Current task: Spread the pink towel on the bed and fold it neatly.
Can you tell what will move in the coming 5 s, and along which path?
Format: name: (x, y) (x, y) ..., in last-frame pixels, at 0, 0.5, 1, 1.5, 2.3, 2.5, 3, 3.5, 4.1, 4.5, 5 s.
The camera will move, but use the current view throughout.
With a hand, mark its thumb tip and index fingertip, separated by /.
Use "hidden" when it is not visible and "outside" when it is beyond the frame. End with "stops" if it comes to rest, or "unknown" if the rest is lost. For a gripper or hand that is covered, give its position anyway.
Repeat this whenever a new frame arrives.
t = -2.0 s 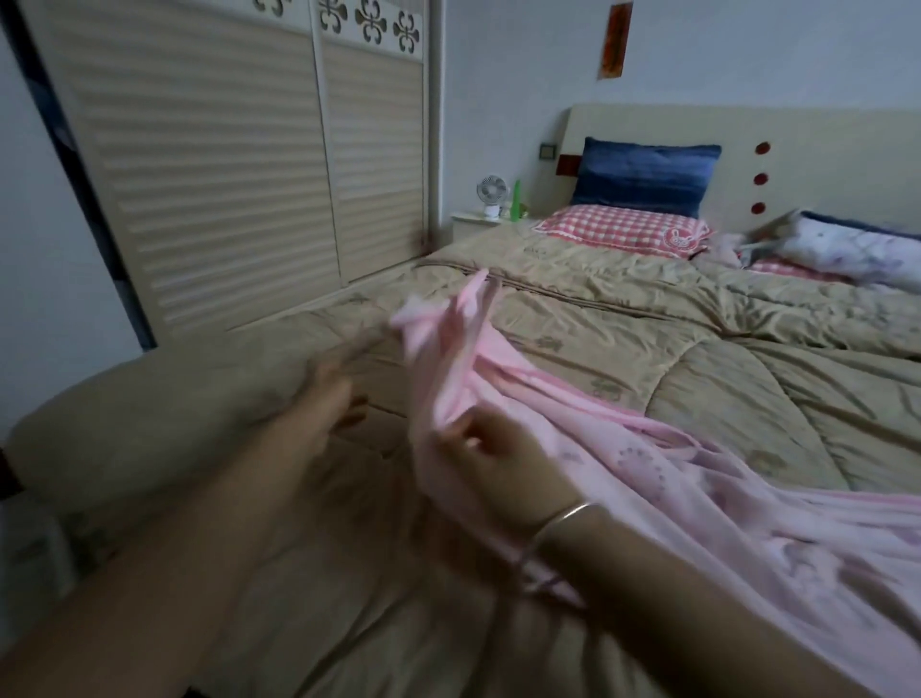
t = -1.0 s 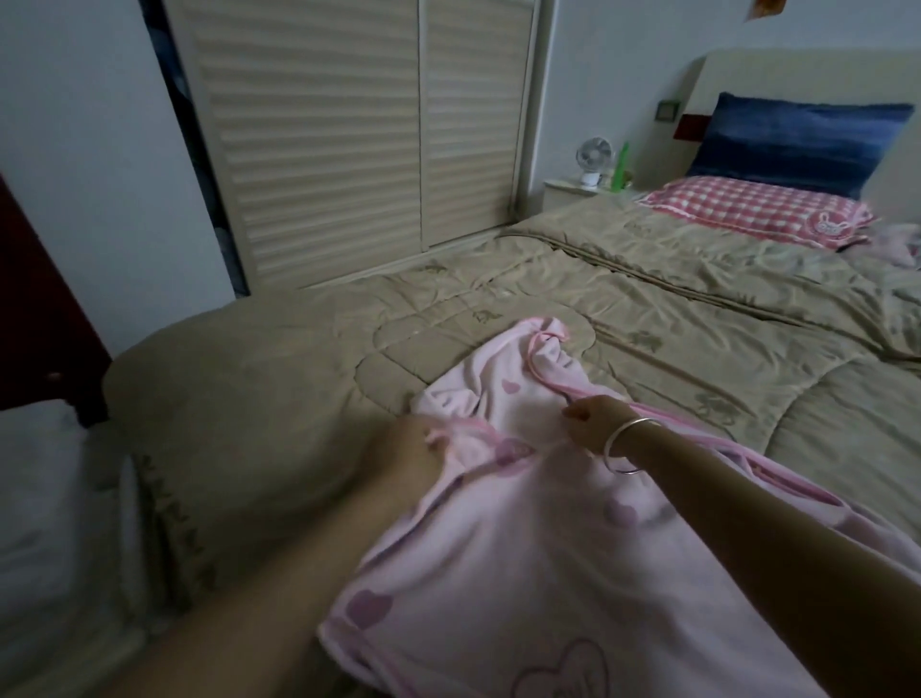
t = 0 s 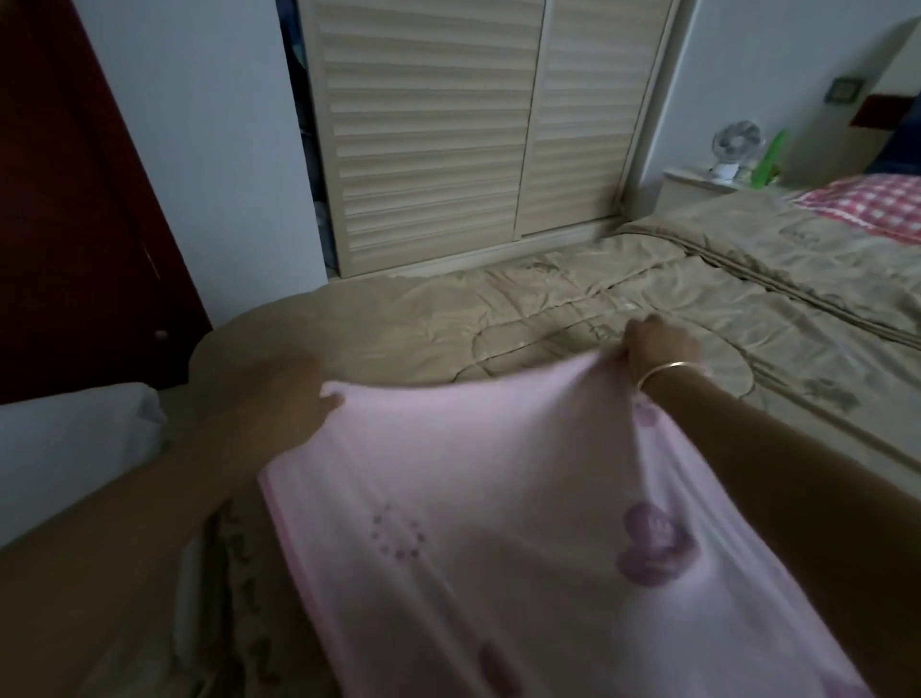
pink towel: (568, 561) (549, 523) (691, 579) hidden hidden hidden hidden hidden hidden hidden hidden
left hand: (342, 386)/(315, 364) (340, 395)/(301, 349) (436, 571)/(453, 499) unknown
right hand: (637, 335)/(637, 328) (577, 345)/(589, 310) (636, 565)/(652, 495) unknown

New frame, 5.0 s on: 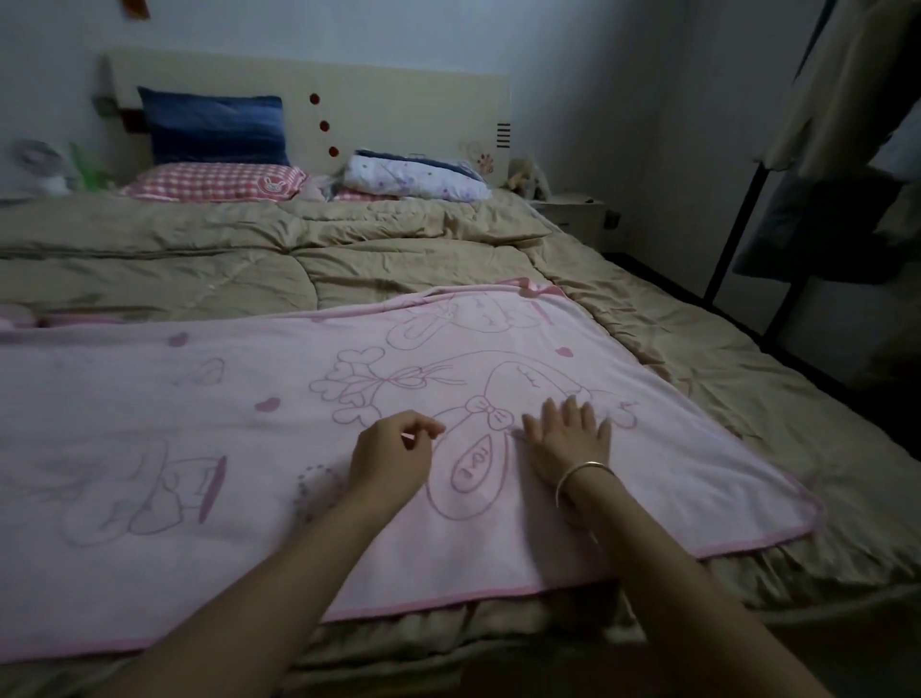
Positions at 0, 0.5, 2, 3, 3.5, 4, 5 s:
pink towel: (266, 446) (250, 394) (238, 353) (264, 356) (305, 350) (353, 365) (403, 353)
left hand: (418, 435)/(445, 436) (190, 347)/(206, 341) (203, 317)/(207, 311) (242, 308)/(229, 291) (297, 340)/(296, 349) (426, 324)/(414, 313) (514, 326)/(489, 310)
right hand: (527, 415)/(550, 398) (294, 328)/(312, 336) (300, 270)/(303, 272) (285, 306)/(295, 292) (349, 301)/(367, 292) (494, 316)/(501, 308) (526, 292)/(538, 279)

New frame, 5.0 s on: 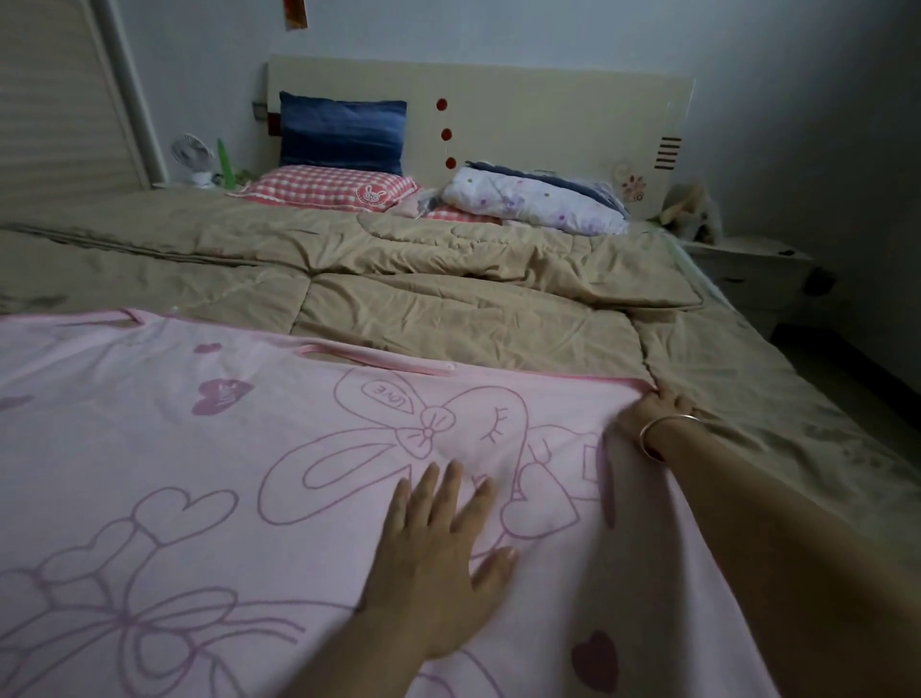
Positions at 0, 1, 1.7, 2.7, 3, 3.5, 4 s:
pink towel: (273, 533) outside outside outside outside outside outside
left hand: (514, 551)/(497, 468) outside outside outside outside unknown
right hand: (619, 412)/(650, 389) (189, 489)/(252, 447) outside outside outside outside outside

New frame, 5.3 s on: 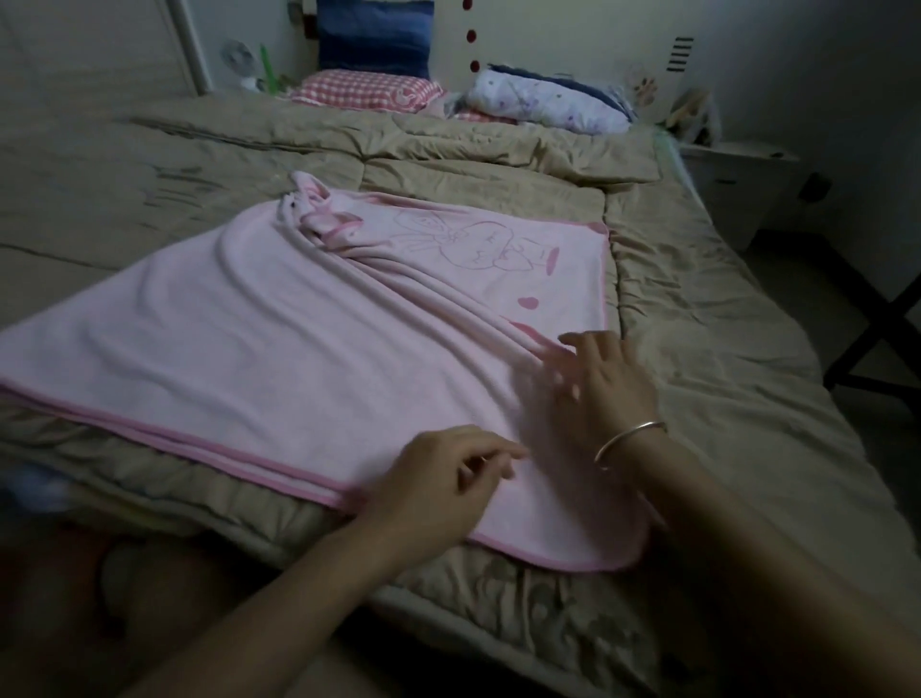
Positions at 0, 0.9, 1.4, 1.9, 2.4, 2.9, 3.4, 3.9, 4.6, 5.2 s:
pink towel: (374, 353) (333, 319) (304, 313) (331, 323) (358, 339) (326, 315) (414, 306) (414, 284) (443, 287) (456, 291)
left hand: (508, 452)/(531, 446) outside outside (198, 372)/(192, 337) (200, 387)/(187, 364) (258, 280)/(272, 275) (381, 228)/(393, 216) (445, 256)/(452, 242) (497, 228)/(499, 219) (485, 210)/(479, 205)
right hand: (561, 381)/(570, 347) (58, 437)/(67, 385) (49, 399)/(45, 398) (197, 460)/(207, 426) (458, 333)/(475, 345) (315, 238)/(382, 235) (517, 163)/(517, 179) (541, 200)/(566, 231) (604, 243)/(605, 249) (597, 230)/(598, 233)

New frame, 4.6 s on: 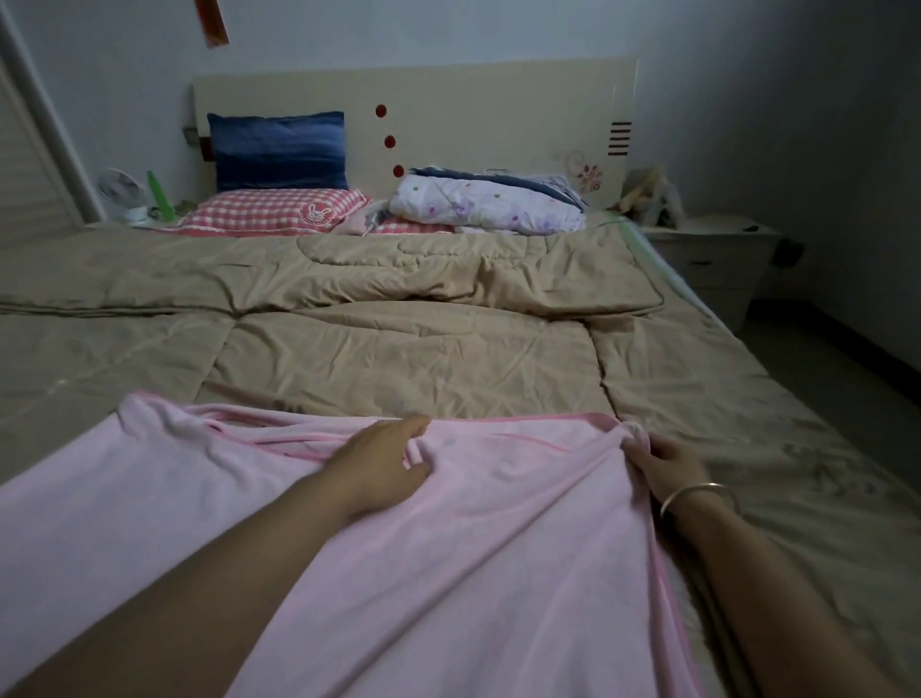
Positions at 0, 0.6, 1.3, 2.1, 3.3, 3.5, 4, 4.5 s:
pink towel: (345, 576) (372, 576) (274, 638) outside hidden outside outside outside
left hand: (429, 461)/(433, 431) (409, 411)/(397, 401) outside unknown
right hand: (621, 443)/(622, 445) (603, 420)/(608, 428) (602, 433)/(606, 456) outside outside outside (713, 664)/(720, 638) (675, 553)/(684, 523)

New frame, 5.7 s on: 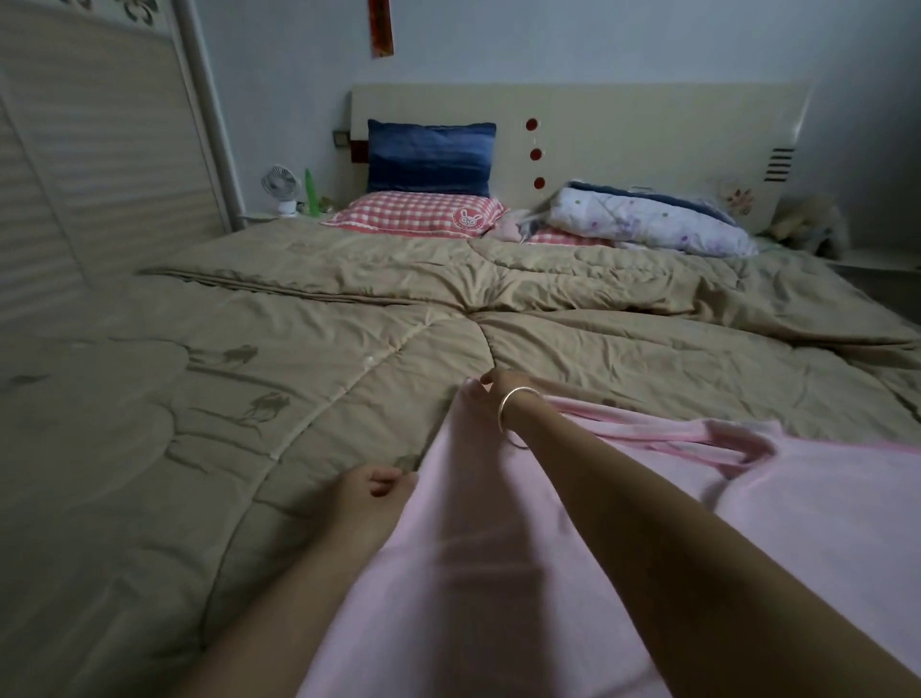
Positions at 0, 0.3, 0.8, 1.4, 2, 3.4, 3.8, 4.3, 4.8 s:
pink towel: (604, 568) (563, 529) (535, 532) (579, 522) (585, 545) outside outside hidden hidden
left hand: (415, 476)/(405, 482) (416, 467)/(416, 479) (397, 465)/(402, 477) (397, 471)/(400, 483) (396, 468)/(396, 484) outside outside outside unknown
right hand: (469, 382)/(484, 389) (455, 350)/(469, 351) (437, 362)/(455, 375) (494, 355)/(497, 358) (512, 395)/(527, 400) outside outside unknown

